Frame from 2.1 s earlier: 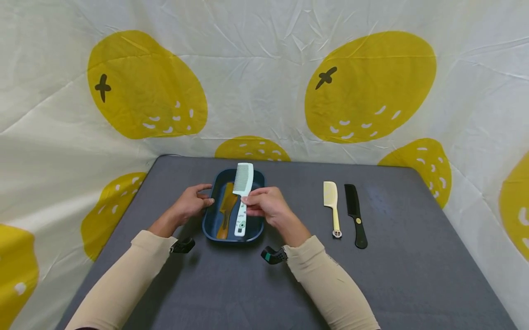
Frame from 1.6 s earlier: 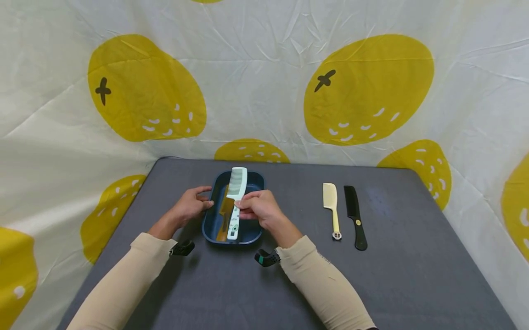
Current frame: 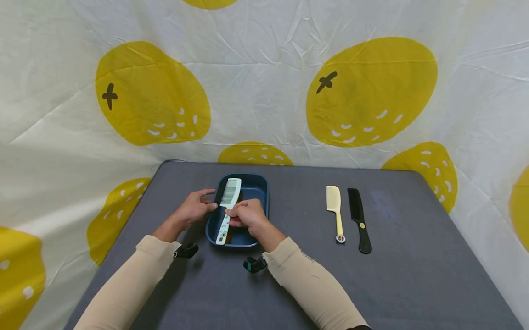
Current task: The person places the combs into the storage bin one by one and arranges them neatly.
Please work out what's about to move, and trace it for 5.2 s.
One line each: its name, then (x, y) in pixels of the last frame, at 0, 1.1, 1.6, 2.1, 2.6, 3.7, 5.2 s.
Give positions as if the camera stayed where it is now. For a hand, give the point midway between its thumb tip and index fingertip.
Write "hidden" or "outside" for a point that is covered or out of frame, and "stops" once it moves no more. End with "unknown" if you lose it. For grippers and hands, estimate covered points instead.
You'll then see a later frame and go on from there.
right hand: (231, 212) (232, 213) (234, 216) (234, 206) (250, 193) (285, 190) (317, 189)

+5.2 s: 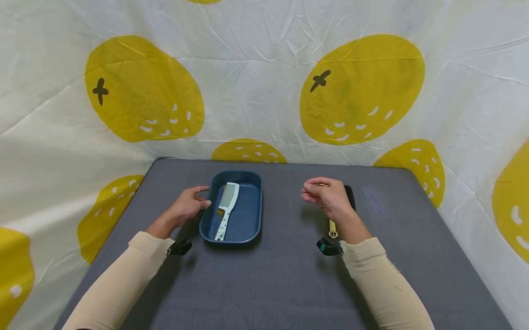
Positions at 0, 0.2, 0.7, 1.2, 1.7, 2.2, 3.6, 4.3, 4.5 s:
right hand: (311, 185) (315, 185) (326, 185) (338, 184) (341, 188) (339, 193) (337, 199) (332, 204) (331, 202)

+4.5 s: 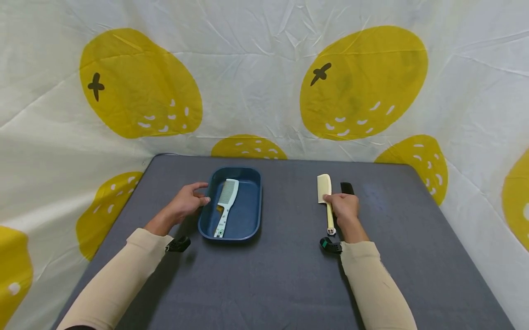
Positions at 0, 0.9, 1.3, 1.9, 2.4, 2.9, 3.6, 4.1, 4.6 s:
cream yellow comb: (327, 204) (320, 201) (316, 200) (308, 200) (301, 200) (291, 201) (278, 202) (271, 202) (262, 202)
right hand: (332, 198) (326, 196) (323, 194) (314, 193) (308, 193) (298, 194) (284, 194) (276, 194) (268, 194)

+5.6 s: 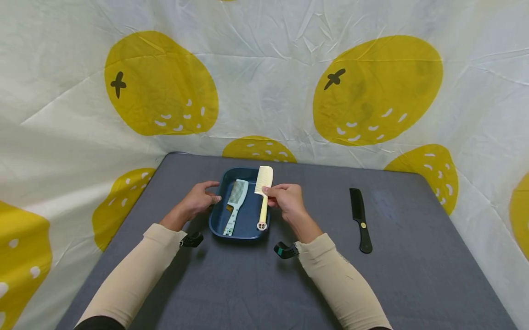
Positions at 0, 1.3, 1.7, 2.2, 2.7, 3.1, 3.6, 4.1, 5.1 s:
cream yellow comb: (264, 196) (258, 197) (253, 200) (254, 199) (254, 201) (254, 203) (252, 209) stops
right hand: (269, 190) (264, 192) (260, 194) (260, 194) (259, 197) (261, 199) (260, 195) (289, 181) (333, 175)

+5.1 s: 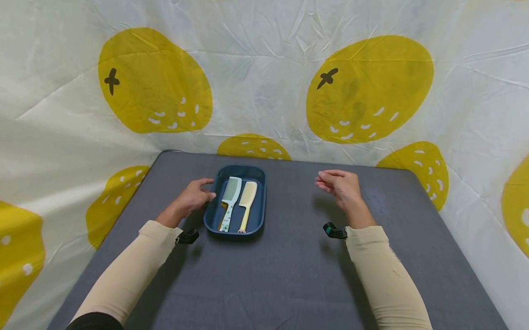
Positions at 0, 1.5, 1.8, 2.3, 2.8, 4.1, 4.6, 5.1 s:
black comb: (352, 216) (352, 216) (352, 216) (351, 217) (351, 216) (339, 207) (333, 204) (330, 201)
right hand: (325, 173) (363, 200) (362, 205) (361, 212) (357, 218) (345, 210) (340, 209) (336, 206)

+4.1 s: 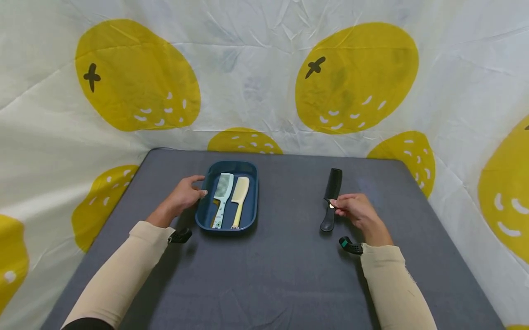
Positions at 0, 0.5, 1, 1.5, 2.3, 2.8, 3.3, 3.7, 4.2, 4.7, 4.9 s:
black comb: (331, 200) (325, 197) (321, 195) (314, 195) (303, 195) (296, 194) (287, 194) (281, 194) (275, 194) (269, 193) (266, 193)
right hand: (337, 203) (332, 202) (328, 200) (320, 199) (309, 199) (303, 199) (294, 198) (289, 198) (281, 198) (275, 196) (272, 197)

